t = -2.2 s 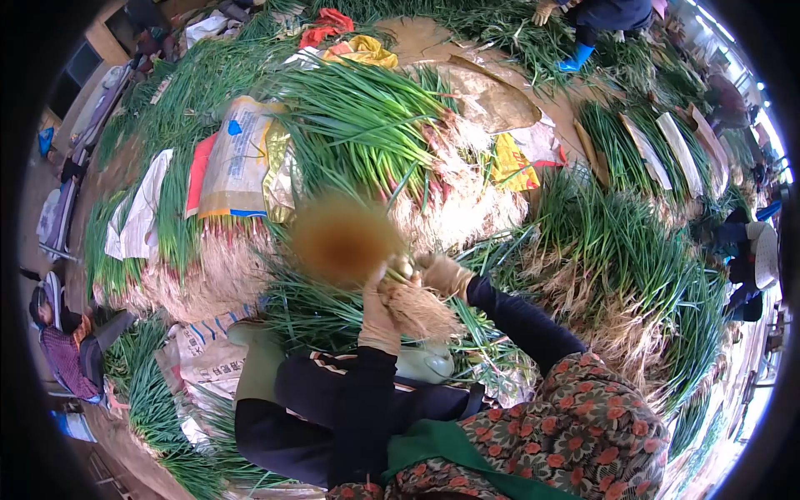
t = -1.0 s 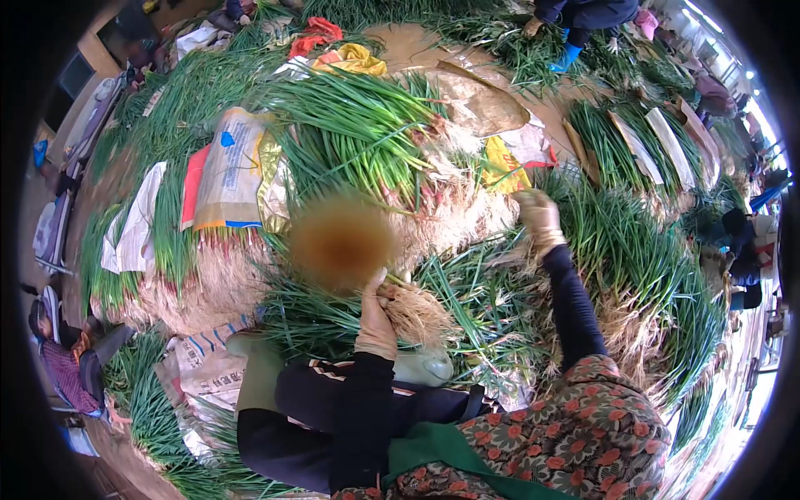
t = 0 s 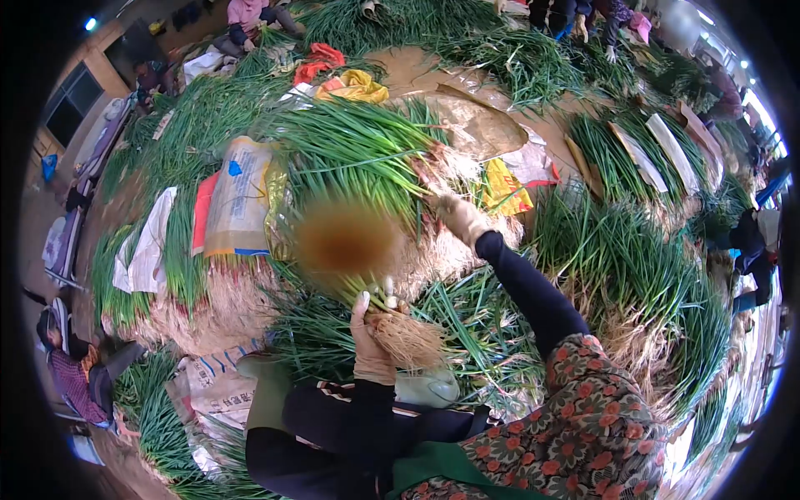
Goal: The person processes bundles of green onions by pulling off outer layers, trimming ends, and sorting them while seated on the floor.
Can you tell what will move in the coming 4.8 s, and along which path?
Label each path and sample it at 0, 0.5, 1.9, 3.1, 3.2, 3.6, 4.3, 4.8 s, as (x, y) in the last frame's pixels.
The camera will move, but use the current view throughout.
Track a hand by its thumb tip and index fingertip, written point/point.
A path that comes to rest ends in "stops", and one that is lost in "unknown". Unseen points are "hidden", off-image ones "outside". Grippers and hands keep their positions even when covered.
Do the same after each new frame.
bunch of green onions: (362, 294) (380, 287) (380, 299) (371, 290) (371, 289) (381, 285) (364, 267) (378, 285)
left hand: (365, 294)/(382, 290) (384, 288)/(398, 287) (369, 300)/(395, 300) (375, 289)/(390, 286) (382, 290)/(396, 289) (389, 288)/(407, 287) (368, 289)/(387, 279) (382, 287)/(400, 279)
right hand: (438, 216)/(431, 206) (423, 291)/(415, 280) (383, 282)/(373, 265) (455, 267)/(455, 263) (426, 208)/(430, 207) (392, 266)/(391, 266) (426, 170)/(424, 157) (419, 295)/(412, 290)

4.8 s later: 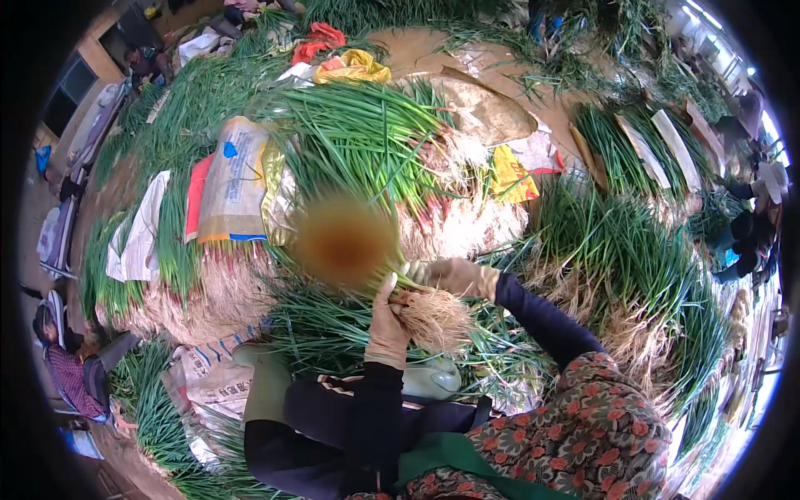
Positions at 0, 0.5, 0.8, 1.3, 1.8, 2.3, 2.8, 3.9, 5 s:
bunch of green onions: (385, 275) (386, 282) (367, 274) (354, 261) (392, 283) (397, 300) (394, 310) (406, 301) (352, 283)
left hand: (390, 277)/(408, 268) (381, 282)/(401, 276) (351, 287)/(378, 273) (355, 274)/(378, 258) (389, 282)/(412, 280) (404, 304)/(415, 303) (394, 311)/(411, 305) (401, 302)/(421, 298) (343, 293)/(368, 270)
right hand: (426, 285)/(418, 280) (408, 268)/(399, 278) (400, 294)/(394, 291) (426, 158)/(428, 150) (434, 285)/(435, 272) (407, 272)/(410, 253) (413, 272)/(399, 276) (445, 317)/(437, 313) (439, 194)/(440, 191)

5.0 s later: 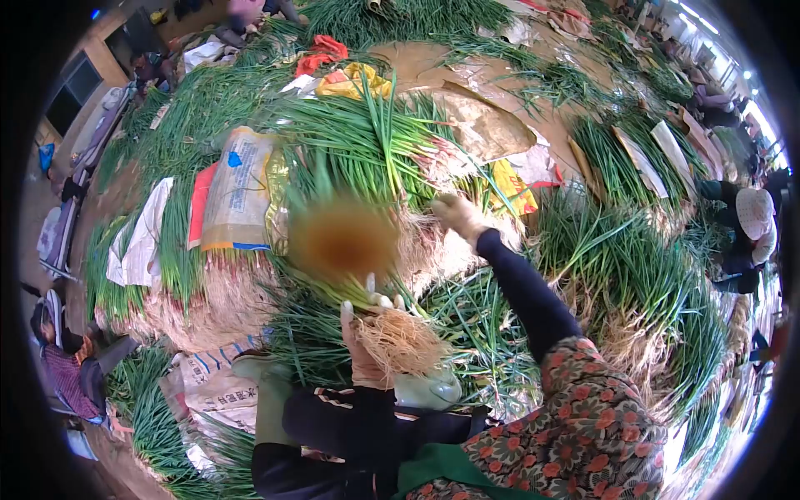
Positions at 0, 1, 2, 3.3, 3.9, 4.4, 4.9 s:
bunch of green onions: (355, 292) (372, 302) (356, 275) (383, 329) (389, 306) (379, 307) (375, 305)
handful of green onions: (362, 135) (362, 135) (382, 127) (404, 177) stops
left hand: (346, 302)/(371, 279) (365, 316)/(390, 306) (355, 295)/(381, 276) (375, 332)/(404, 321) (393, 325)/(415, 315) (369, 321)/(394, 308) (367, 319)/(396, 311)
right hand: (440, 207)/(441, 204) (397, 302)/(397, 302) (427, 152)/(423, 145) (405, 317)/(399, 315) (408, 302)/(401, 301) (424, 273)/(430, 267) (422, 240)/(423, 224)

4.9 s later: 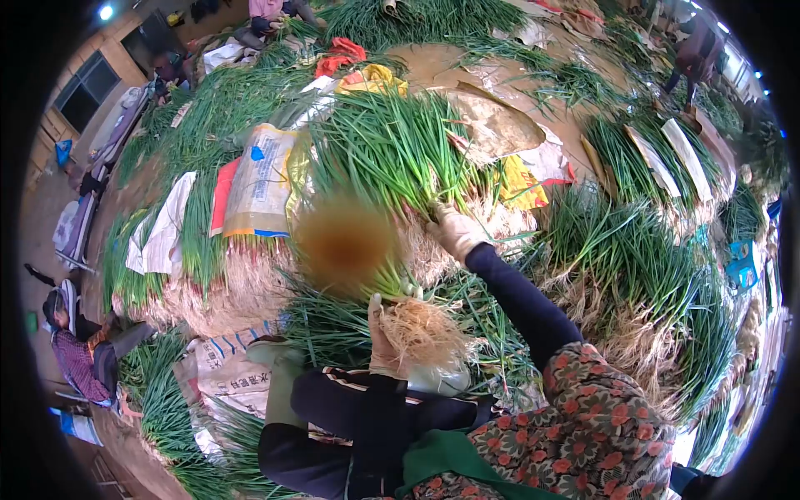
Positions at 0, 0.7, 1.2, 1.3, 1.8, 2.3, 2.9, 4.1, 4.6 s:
left hand: (377, 296)/(405, 290) (375, 294)/(405, 287) (375, 295)/(399, 289) (366, 297)/(394, 286) (389, 293)/(411, 288) (366, 301)/(386, 287) (380, 294)/(402, 285) (375, 296)/(401, 282) (372, 293)/(397, 280)
right hand: (432, 227)/(433, 212) (410, 229)/(419, 218) (410, 257)/(404, 249) (399, 254)/(395, 237) (408, 273)/(409, 268) (421, 303)/(419, 298) (431, 301)/(427, 296) (402, 287)/(404, 284) (431, 203)/(441, 200)

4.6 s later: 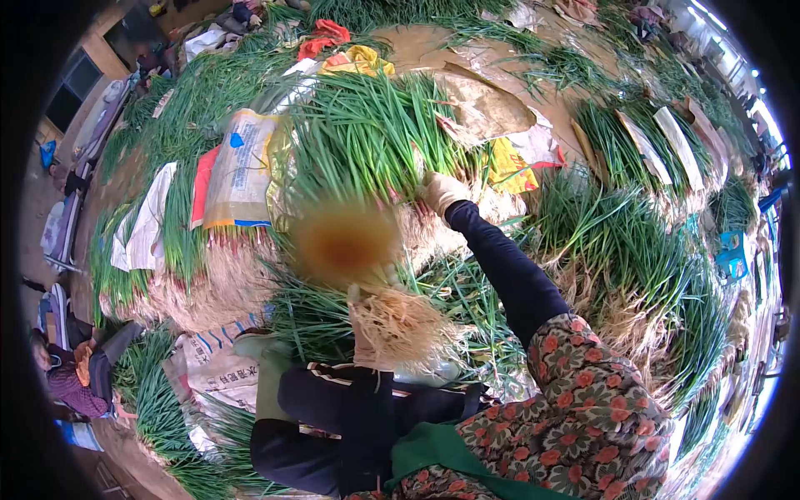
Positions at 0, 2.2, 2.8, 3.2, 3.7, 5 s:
bunch of green onions: (368, 278) (368, 272) (372, 275) (386, 272) (387, 274) (387, 250)
few thin green onions: hidden (605, 223) (570, 223) hidden hidden hidden
left hand: (356, 286)/(382, 271) (354, 285)/(380, 269) (365, 286)/(398, 275) (386, 287)/(418, 286) (381, 288)/(414, 278) (392, 288)/(396, 272)
right hand: (418, 188)/(428, 184) (592, 219)/(597, 219) (433, 239)/(434, 228) (420, 249)/(418, 253) (416, 286)/(417, 282) (617, 247)/(613, 245)

